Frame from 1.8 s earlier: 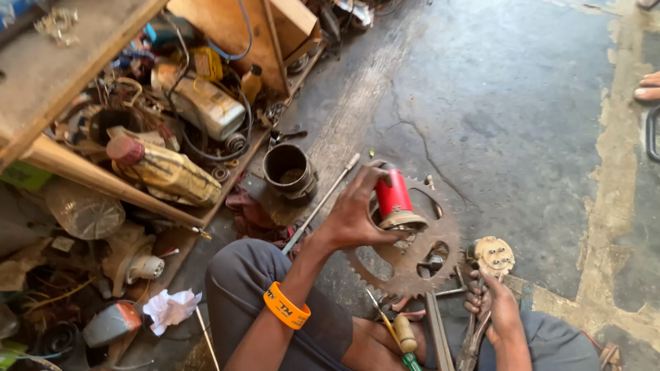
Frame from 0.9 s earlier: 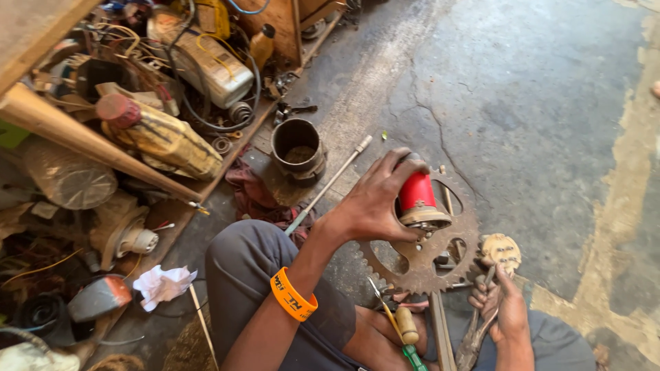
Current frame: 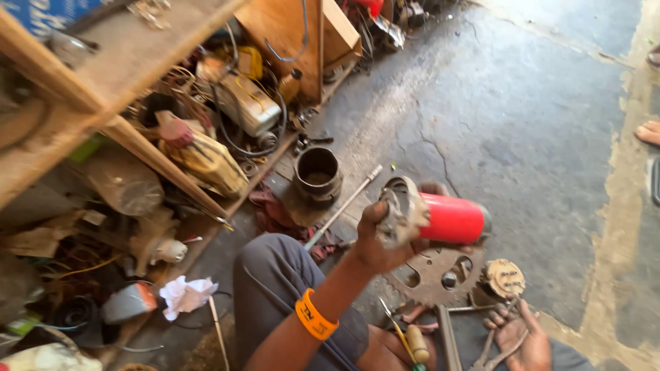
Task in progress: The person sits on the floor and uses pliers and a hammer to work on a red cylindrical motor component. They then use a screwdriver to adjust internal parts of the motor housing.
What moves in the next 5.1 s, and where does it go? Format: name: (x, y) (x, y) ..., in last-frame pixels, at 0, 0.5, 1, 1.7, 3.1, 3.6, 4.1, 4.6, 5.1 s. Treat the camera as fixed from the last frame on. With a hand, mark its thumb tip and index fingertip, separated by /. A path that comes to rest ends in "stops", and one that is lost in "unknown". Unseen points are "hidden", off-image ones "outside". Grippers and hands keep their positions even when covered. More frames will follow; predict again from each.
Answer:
red cylindrical motor component: (441, 218) (417, 202) (439, 232) (439, 240) (437, 219) stops
bare metal pliers: (495, 348) (501, 345) (499, 349) (497, 358) (578, 301) (459, 208) (453, 205) (463, 217) (475, 223)
left hand: (379, 201)/(439, 194) (375, 198)/(415, 186) (435, 288)/(444, 198) (455, 289)/(455, 216) (440, 262)/(427, 180) (437, 263)/(426, 180) (435, 272)/(425, 177) (433, 262)/(430, 181) (434, 260)/(434, 180)
right hand: (522, 300)/(507, 295) (528, 297)/(515, 294) (529, 299)/(515, 294) (528, 304)/(513, 299) (654, 300)/(656, 319) (534, 170)/(507, 189) (503, 160)/(497, 185) (521, 187)/(505, 200) (555, 189)/(523, 202)

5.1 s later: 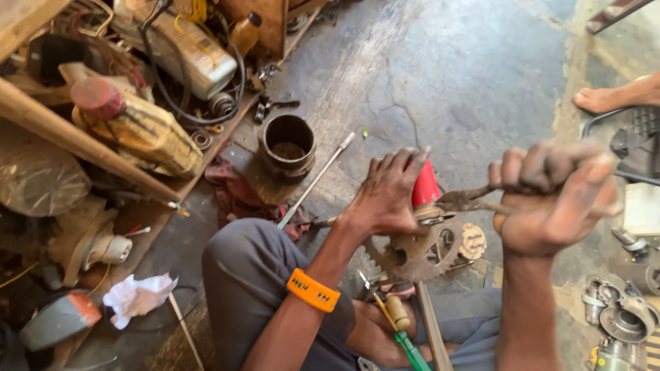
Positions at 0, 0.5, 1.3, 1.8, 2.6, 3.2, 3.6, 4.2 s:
bare metal pliers: (495, 200) (499, 198) (496, 188) (519, 195) (461, 308) stops
left hand: (425, 231)/(424, 146) (426, 232)/(423, 148) (433, 233)/(423, 146) (429, 236)/(420, 145) (434, 218)/(430, 165) (419, 230)/(440, 141) (441, 231)/(446, 152) (429, 226)/(429, 137)
right hand: (599, 162)/(552, 175) (602, 167)/(564, 172) (583, 149)/(566, 144) (613, 181)/(598, 184) (476, 249)/(472, 261) (472, 250)/(469, 261) (466, 250)/(461, 259) (467, 250)/(462, 259)

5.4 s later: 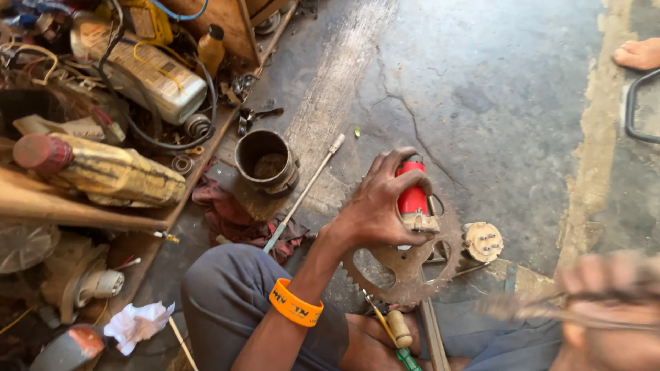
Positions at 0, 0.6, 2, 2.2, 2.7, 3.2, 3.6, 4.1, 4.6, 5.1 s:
red cylindrical motor component: (414, 198) (415, 199) (414, 202) (414, 203) (413, 198) (421, 200) (422, 193) (427, 195) (422, 187) (419, 193)
bare metal pliers: (557, 307) (524, 209) (492, 207) (508, 199) (535, 266) (469, 267) (471, 269) (469, 267) stops
left hand: (426, 239)/(425, 192) (426, 247)/(427, 196) (426, 245)/(423, 190) (421, 248)/(420, 191) (426, 246)/(429, 184) (432, 242)/(430, 178) (417, 241)/(424, 169) (439, 242)/(448, 152) (435, 237)/(433, 155) (438, 250)/(433, 166)
right hand: (612, 289)/(620, 297) outside/(624, 214) (626, 173)/(572, 191) (648, 175)/(589, 192) (617, 224)/(584, 238) (479, 219)/(478, 234) (483, 215)/(481, 230) (477, 212)/(477, 227) stops

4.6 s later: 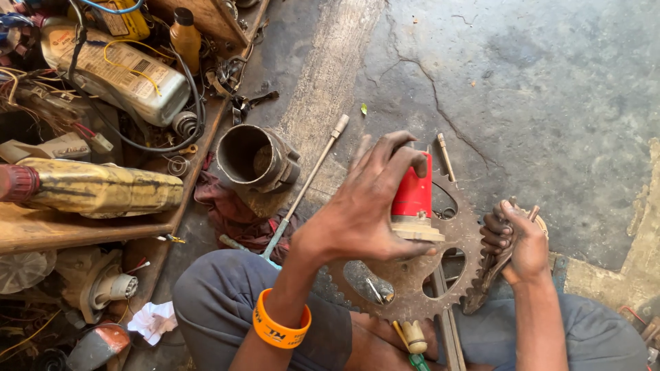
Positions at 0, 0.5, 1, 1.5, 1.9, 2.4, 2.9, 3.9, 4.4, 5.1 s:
red cylindrical motor component: (414, 194) (414, 199) (415, 202) (414, 210) (416, 211) (419, 209) (415, 209) (406, 208) (408, 204) (423, 252)
bare metal pliers: (494, 268) (494, 267) (501, 265) (568, 258) (545, 257) (497, 264) (462, 291) (574, 306) (482, 284) (467, 298)
left hand: (431, 254)/(426, 154) (438, 268)/(432, 165) (434, 255)/(431, 179) (432, 255)/(425, 178) (434, 257)/(429, 175) (434, 257)/(429, 179) (437, 251)/(427, 176) (428, 269)/(419, 150) (406, 260)/(404, 148) (329, 202)/(414, 219)
right hand: (507, 202)/(506, 221) (507, 202)/(506, 221) (524, 207)/(529, 230) outside outside outside/(652, 291) outside/(619, 315) (650, 266)/(633, 278) (484, 230)/(480, 235) (458, 244)/(458, 234)

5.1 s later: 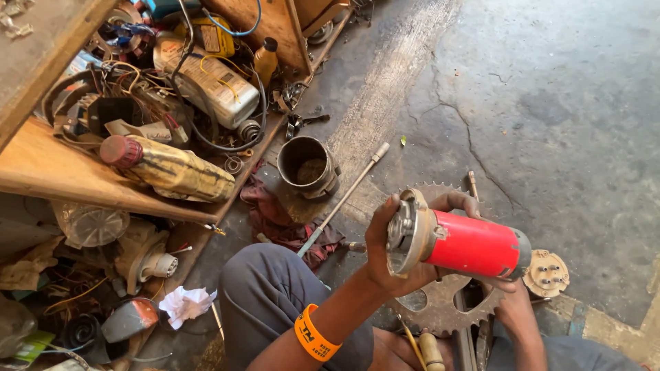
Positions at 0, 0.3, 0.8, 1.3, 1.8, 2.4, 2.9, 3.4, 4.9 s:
red cylindrical motor component: (464, 245) (466, 247) (467, 237) (460, 226) (439, 225) (417, 225) (439, 215) (442, 216) (449, 220)
bare metal pliers: (485, 332) (483, 334) (489, 339) (484, 320) (479, 320) (472, 314) (477, 313) (551, 328) (473, 251)
left hand: (385, 193)/(457, 218) (388, 198)/(457, 224) (422, 243)/(463, 203) (461, 283)/(453, 189) (441, 290)/(476, 188) (394, 262)/(448, 181) (432, 262)/(466, 175) (445, 261)/(461, 183) (452, 264)/(460, 189)
right hand: (480, 275)/(480, 267) (479, 275)/(478, 274) (487, 285)/(481, 265) (480, 267)/(492, 255) (482, 272)/(491, 259) (474, 272)/(484, 260) (484, 272)/(487, 255) (647, 294)/(613, 289) outside/(614, 243)

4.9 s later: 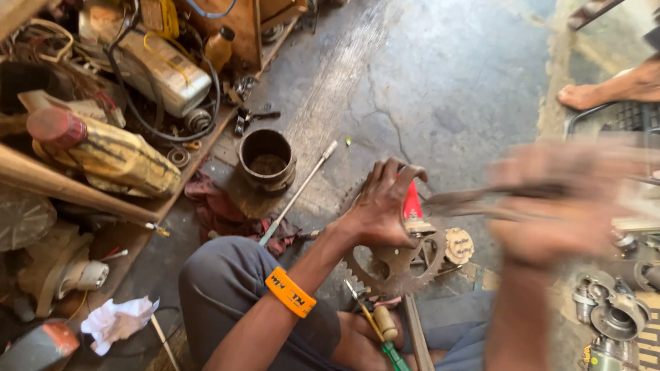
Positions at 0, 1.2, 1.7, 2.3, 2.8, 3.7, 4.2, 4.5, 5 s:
red cylindrical motor component: (412, 204) (447, 229) (435, 209) (436, 200) (432, 206) (439, 209) (435, 208) (437, 208) (428, 207)
bare metal pliers: (490, 201) outside outside outside outside stops
hammer with wooden handle: (415, 322) (415, 322) (415, 322) (415, 322) (428, 323) (559, 315) (490, 230) (545, 220) (504, 227)
left hand: (416, 242)/(422, 177) (453, 245)/(467, 197) (453, 233)/(435, 189) (451, 223)/(432, 179) (453, 232)/(439, 187) (448, 234)/(444, 188) (447, 234)/(444, 191) (445, 237)/(443, 191) (443, 238)/(437, 192)
right hand: (597, 164)/(558, 192) (536, 352)/(521, 365) (470, 340)/(472, 349) outside (419, 283)/(435, 281) (567, 288)/(551, 296) (492, 224)/(510, 225) (524, 204)/(528, 232) (498, 226)/(496, 220)

